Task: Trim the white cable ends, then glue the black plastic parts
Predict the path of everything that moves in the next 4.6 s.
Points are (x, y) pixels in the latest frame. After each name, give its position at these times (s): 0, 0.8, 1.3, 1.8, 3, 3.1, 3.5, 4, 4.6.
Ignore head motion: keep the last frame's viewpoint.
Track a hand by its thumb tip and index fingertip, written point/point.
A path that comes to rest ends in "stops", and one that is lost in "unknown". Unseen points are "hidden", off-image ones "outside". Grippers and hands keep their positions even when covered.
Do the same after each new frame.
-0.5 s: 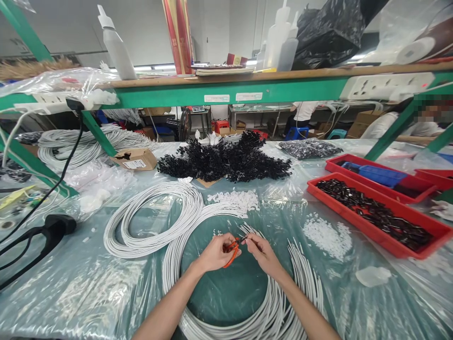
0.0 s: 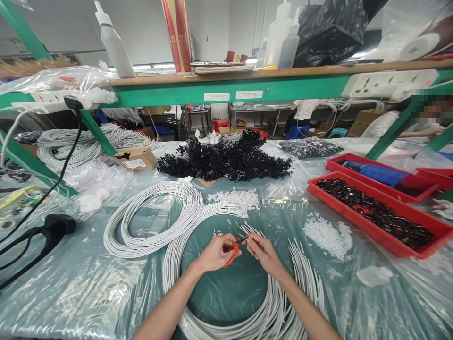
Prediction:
orange-handled scissors: (234, 248) (235, 251) (236, 250) (235, 250) (231, 245) (230, 244) (230, 244) (229, 245) (220, 231)
white cable: (258, 246) (257, 248) (259, 246) (258, 247) (256, 243) (253, 246) (250, 250) (249, 253) (255, 241)
left hand: (241, 252)/(233, 251) (247, 256)/(236, 253) (242, 255)/(236, 252) (241, 256)/(235, 254) (240, 248)/(233, 245) (240, 245)/(234, 242) (243, 247)/(234, 241) (242, 252)/(233, 243) (229, 232)/(221, 231)
right hand: (248, 237)/(245, 248) (248, 241)/(246, 249) (249, 240)/(247, 250) (247, 241)/(249, 253) (248, 239)/(247, 250) (245, 241)/(246, 253) (243, 245)/(247, 258) (240, 249)/(245, 263) (248, 237)/(244, 242)

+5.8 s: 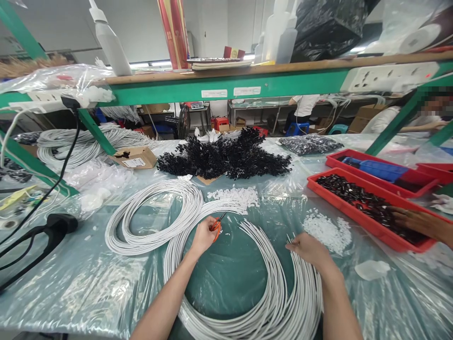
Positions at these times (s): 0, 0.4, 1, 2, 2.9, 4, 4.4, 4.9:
orange-handled scissors: (217, 227) (218, 226) (229, 239) (233, 246) stops
white cable: hidden (285, 254) (250, 247) (254, 243) stops
left hand: (221, 227)/(217, 227) (221, 228)/(218, 228) (236, 240)/(227, 239) (244, 254)/(233, 247) (244, 254)/(233, 248) (240, 256)/(230, 249) (247, 257)/(234, 249) (240, 252)/(231, 247)

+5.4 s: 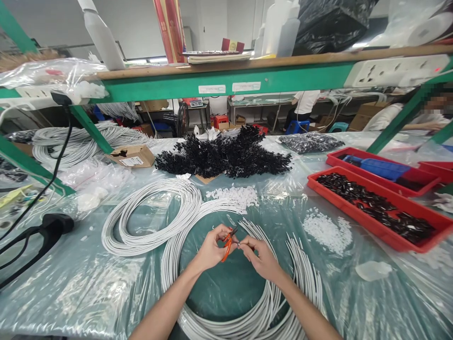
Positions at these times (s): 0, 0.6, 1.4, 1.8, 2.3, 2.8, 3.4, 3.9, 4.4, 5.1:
left hand: (239, 245)/(233, 239) (241, 254)/(232, 245) (241, 247)/(232, 238) (241, 247)/(232, 241) (241, 249)/(234, 244) (240, 249)/(232, 241) (236, 250)/(231, 244) (239, 245)/(230, 238) (238, 242)/(228, 238) (238, 249)/(235, 250)
right hand: (240, 243)/(244, 255) (240, 249)/(239, 259) (239, 242)/(240, 256) (237, 246)/(242, 257) (236, 247)/(241, 258) (239, 245)/(239, 257) (236, 248)/(239, 259) (238, 244)/(240, 253) (241, 237)/(240, 245) (245, 236)/(244, 244)

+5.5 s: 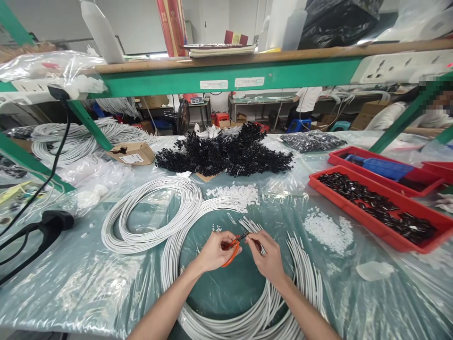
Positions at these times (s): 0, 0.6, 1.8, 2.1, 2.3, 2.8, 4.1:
orange-handled scissors: (234, 246) (233, 246) (230, 237) (230, 236) (230, 236) (232, 236) (216, 227)
white cable: (257, 243) (258, 242) (247, 245) (248, 244) (248, 245) (249, 246) (258, 235)
left hand: (245, 251)/(237, 249) (238, 250)/(237, 249) (240, 239)/(235, 232) (241, 241)/(234, 233) (239, 241)/(234, 234) (237, 239)/(234, 234) (219, 228)/(216, 227)
right hand: (249, 237)/(246, 241) (250, 236)/(251, 249) (241, 240)/(242, 252) (241, 239)/(240, 249) (241, 240)/(241, 249) (244, 240)/(242, 247) (256, 230)/(263, 245)

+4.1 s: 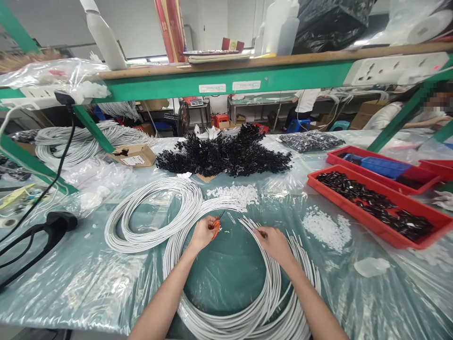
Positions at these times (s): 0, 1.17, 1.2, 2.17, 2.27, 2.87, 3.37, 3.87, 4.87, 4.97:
orange-handled scissors: (217, 226) (215, 225) (216, 225) (216, 227) (217, 228) (227, 238) (232, 243) (234, 244) stops
white cable: hidden (298, 263) (299, 265) (282, 250) (277, 244) (258, 236) (255, 236) (256, 239) stops
left hand: (219, 227)/(217, 226) (220, 225)/(216, 225) (220, 225)/(216, 225) (223, 228)/(218, 227) (224, 229)/(219, 227) (236, 235)/(228, 237) (243, 247)/(232, 246) (245, 248)/(233, 246) (247, 252)/(235, 248) (246, 253)/(236, 248)
right hand: (255, 228)/(262, 243) (298, 262)/(299, 270) (299, 266)/(300, 274) (277, 246)/(282, 246) (272, 244)/(276, 243) (250, 228)/(249, 234) (248, 232)/(246, 240) (248, 232)/(244, 240) (248, 235)/(247, 244) (249, 235)/(247, 245)

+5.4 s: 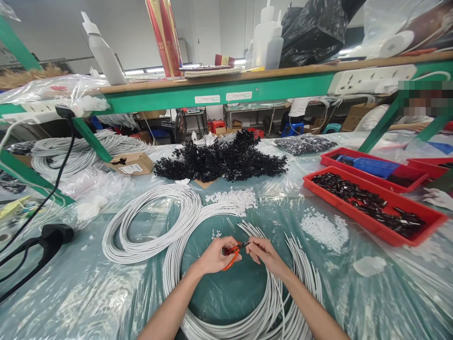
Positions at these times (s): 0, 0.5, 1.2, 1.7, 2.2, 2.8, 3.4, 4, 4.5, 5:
orange-handled scissors: (235, 252) (234, 253) (229, 242) (231, 245) (228, 246) (222, 235) (214, 231) (215, 231) (218, 231) (223, 239)
white cable: (258, 246) (256, 247) (251, 247) (250, 251) (246, 252) (250, 246) (267, 233) hidden hidden hidden
white cable: hidden hidden hidden hidden hidden hidden hidden (291, 253) (285, 243) (247, 233)
left hand: (241, 257)/(235, 254) (244, 258)/(235, 255) (239, 245)/(233, 239) (242, 247)/(236, 240) (243, 249)/(233, 242) (232, 237)/(226, 232) (218, 233)/(215, 231) (218, 233)/(217, 232) (219, 234)/(218, 232) (230, 236)/(223, 240)
right hand: (248, 242)/(249, 254) (248, 242)/(249, 251) (244, 244)/(247, 254) (242, 246)/(243, 258) (239, 249)/(243, 260) (243, 241)/(243, 252) (260, 226)/(260, 234) (290, 252)/(295, 257) (276, 242)/(277, 241) (238, 226)/(237, 236)

